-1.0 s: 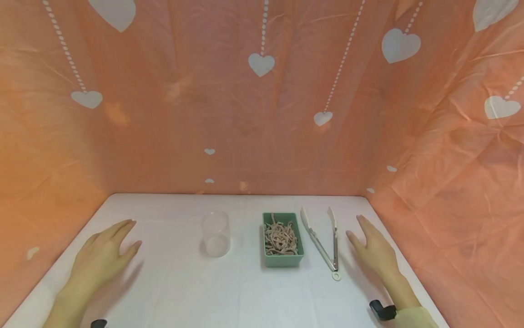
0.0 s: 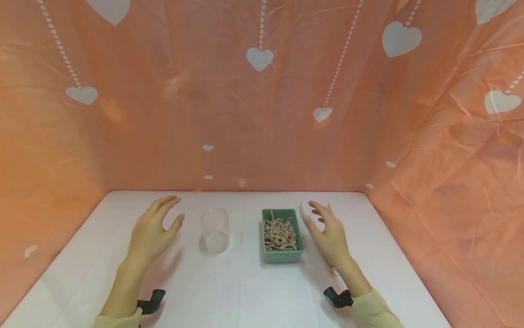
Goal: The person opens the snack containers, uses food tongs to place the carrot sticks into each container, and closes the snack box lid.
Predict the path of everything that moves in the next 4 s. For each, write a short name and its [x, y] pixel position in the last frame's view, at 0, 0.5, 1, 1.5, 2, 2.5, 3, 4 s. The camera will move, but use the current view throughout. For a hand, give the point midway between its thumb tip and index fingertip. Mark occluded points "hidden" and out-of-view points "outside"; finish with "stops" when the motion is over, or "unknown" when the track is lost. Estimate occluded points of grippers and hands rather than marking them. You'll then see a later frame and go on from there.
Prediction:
left hand: [178, 208] [200, 206] [211, 215] [211, 216] stops
right hand: [305, 210] [270, 216] [241, 226] [224, 228] [219, 226] stops

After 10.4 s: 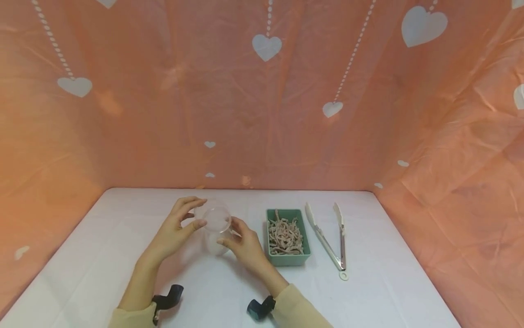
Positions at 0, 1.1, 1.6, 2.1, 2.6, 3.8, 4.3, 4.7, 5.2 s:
clear round plastic lid: [210, 212] [164, 237] [167, 240] stops
left hand: [203, 212] [158, 227] [160, 237] [160, 241] [168, 235] [210, 222] stops

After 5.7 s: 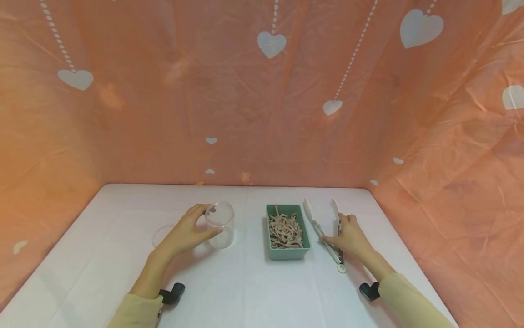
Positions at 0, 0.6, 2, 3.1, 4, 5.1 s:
metal tongs with white tips: [329, 234] [329, 234] [340, 220] [325, 225] [315, 229] [316, 223]
right hand: [327, 228] [327, 231] [341, 222] [332, 227] [319, 230] [323, 225]

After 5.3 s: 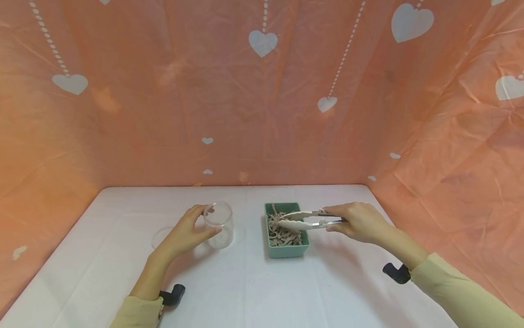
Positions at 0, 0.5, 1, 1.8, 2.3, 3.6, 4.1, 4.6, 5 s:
metal tongs with white tips: [314, 220] [319, 218] [321, 213] [318, 205] [306, 196] [248, 201] stops
small bunch of brown snack sticks: [280, 221] [282, 219] [283, 212] [281, 203] [268, 194] [212, 208] [214, 210] [215, 211] [221, 237]
right hand: [322, 221] [326, 219] [331, 216] [329, 208] [317, 200] [260, 203] stops

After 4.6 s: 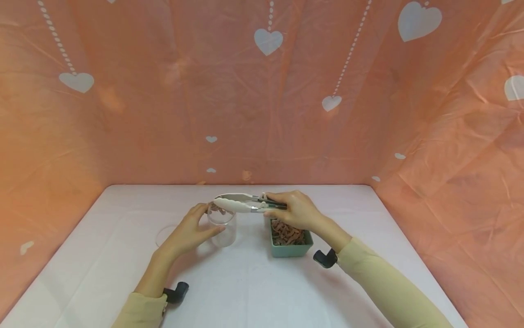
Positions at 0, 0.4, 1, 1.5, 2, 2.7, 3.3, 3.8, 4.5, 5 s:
metal tongs with white tips: [251, 203] [253, 204] [263, 201] [295, 200] [314, 213] [311, 223] [311, 223] [316, 220] [325, 212] [329, 206]
small bunch of brown snack sticks: [219, 210] [224, 236] stops
small bunch of brown snack sticks: hidden hidden hidden hidden hidden hidden [280, 223] [283, 220] [288, 211] [289, 205]
right hand: [261, 205] [263, 206] [275, 204] [306, 204] [323, 215] [316, 225] [317, 223] [322, 223] [335, 216] [338, 210]

